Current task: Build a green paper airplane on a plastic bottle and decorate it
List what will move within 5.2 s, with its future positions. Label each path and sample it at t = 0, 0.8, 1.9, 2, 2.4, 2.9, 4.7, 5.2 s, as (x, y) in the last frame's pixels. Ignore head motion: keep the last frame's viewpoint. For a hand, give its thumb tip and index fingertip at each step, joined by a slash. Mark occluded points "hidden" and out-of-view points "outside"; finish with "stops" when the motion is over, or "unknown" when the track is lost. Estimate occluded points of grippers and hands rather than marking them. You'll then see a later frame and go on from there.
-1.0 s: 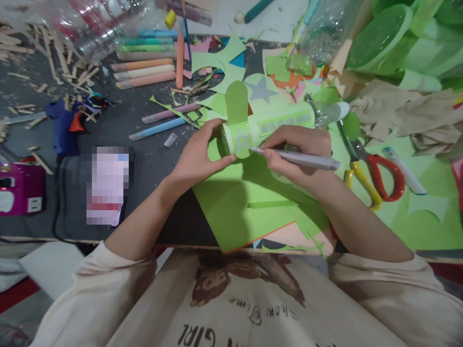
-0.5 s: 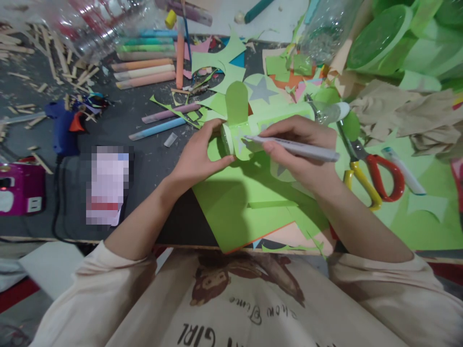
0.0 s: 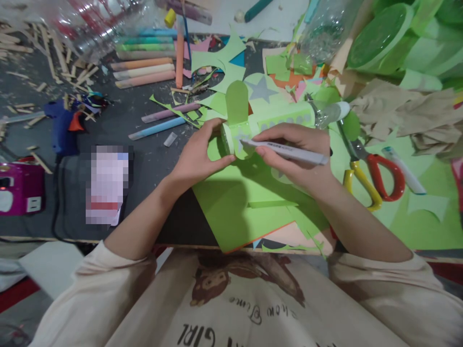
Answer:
green paper and bottle airplane: (273, 118) (274, 117) (274, 118) (274, 117) (274, 118) (273, 118) (244, 111) (230, 142)
grey marker pen: (284, 150) (288, 149) (289, 153) (290, 150) (291, 151) (291, 150) (306, 131) (295, 139)
left hand: (239, 161)/(228, 124) (239, 160)/(228, 124) (239, 160)/(229, 124) (239, 160)/(228, 124) (239, 161)/(228, 124) (237, 159)/(227, 124) (232, 159)/(235, 151) (200, 156)/(222, 144)
right hand: (254, 149)/(249, 151) (255, 147)/(252, 153) (256, 146)/(253, 154) (257, 146)/(253, 153) (258, 147)/(255, 156) (259, 144)/(255, 150) (283, 143)/(300, 108) (280, 160)/(283, 118)

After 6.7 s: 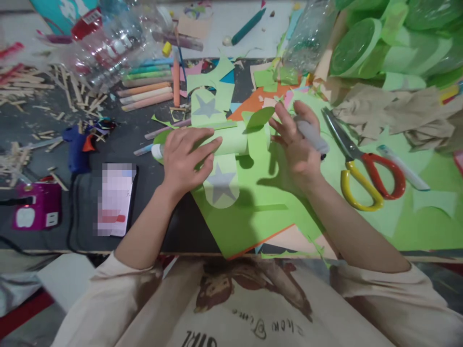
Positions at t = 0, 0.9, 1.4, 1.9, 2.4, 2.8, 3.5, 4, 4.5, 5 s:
grey marker pen: (310, 134) (289, 161) (286, 161) (282, 162) (287, 162) (293, 160) (286, 169) (293, 162) stops
right hand: (290, 173)/(294, 110) (264, 158)/(263, 148) (265, 156)/(258, 148) (260, 158)/(253, 149) (266, 156)/(259, 150) (272, 153)/(266, 147) (267, 162)/(261, 154) (273, 153)/(267, 148) (275, 153)/(269, 146) (272, 155)/(265, 152)

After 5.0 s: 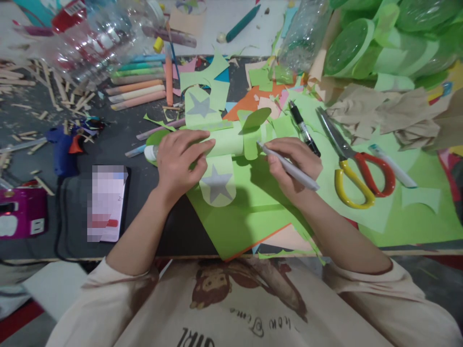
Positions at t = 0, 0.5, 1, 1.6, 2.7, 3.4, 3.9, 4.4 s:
grey marker pen: (289, 166) (280, 172) (319, 166) (288, 151) (287, 170) (288, 153) (290, 163) (290, 169)
right hand: (268, 157)/(262, 153) (259, 164)/(252, 160) (301, 154)/(277, 155) (266, 146)/(262, 139) (264, 161)/(258, 164) (266, 147)/(261, 142) (269, 153)/(263, 155) (270, 156)/(264, 163)

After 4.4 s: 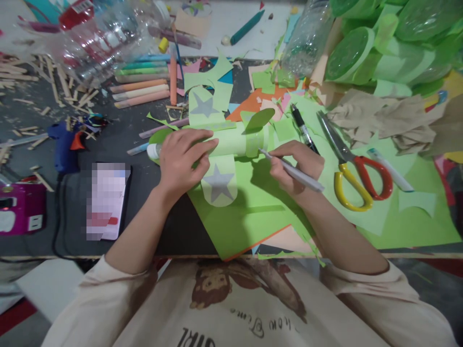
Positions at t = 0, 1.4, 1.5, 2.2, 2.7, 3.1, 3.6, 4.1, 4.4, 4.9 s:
grey marker pen: (292, 170) (284, 165) (286, 167) (293, 168) (294, 158) (292, 158) (292, 155) (292, 158) (295, 157) (292, 155)
right hand: (272, 157)/(266, 163) (263, 158)/(258, 156) (265, 158)/(259, 158) (272, 157)/(267, 163) (273, 151)/(268, 147) (269, 151)/(264, 150) (271, 147)/(265, 146) (271, 150)/(265, 151) (273, 149)/(266, 151) (271, 149)/(266, 145)

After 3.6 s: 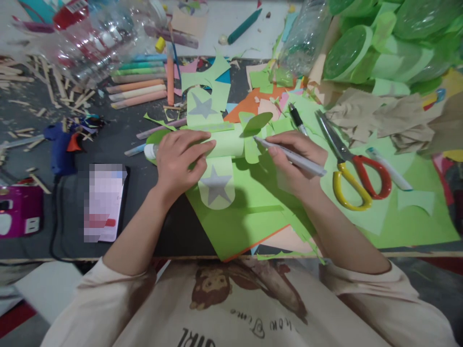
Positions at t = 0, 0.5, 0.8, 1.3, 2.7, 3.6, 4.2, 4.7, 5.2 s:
grey marker pen: (290, 155) (290, 158) (293, 157) (290, 155) (291, 163) (291, 163) (298, 162) (292, 161) (292, 162)
right hand: (269, 148)/(263, 147) (268, 150)/(262, 151) (271, 149)/(263, 151) (269, 149)/(263, 145) (267, 154)/(260, 158) (270, 154)/(263, 158) (276, 151)/(267, 152) stops

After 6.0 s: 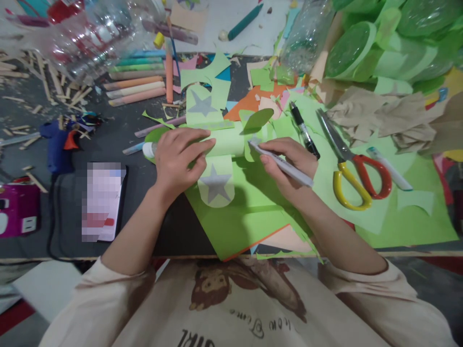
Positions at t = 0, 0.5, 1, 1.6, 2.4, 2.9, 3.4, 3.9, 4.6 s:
right hand: (260, 157)/(255, 153) (259, 158)/(254, 154) (261, 158)/(254, 153) (263, 157)/(256, 154) (262, 158)/(254, 155) (263, 160)/(258, 161) stops

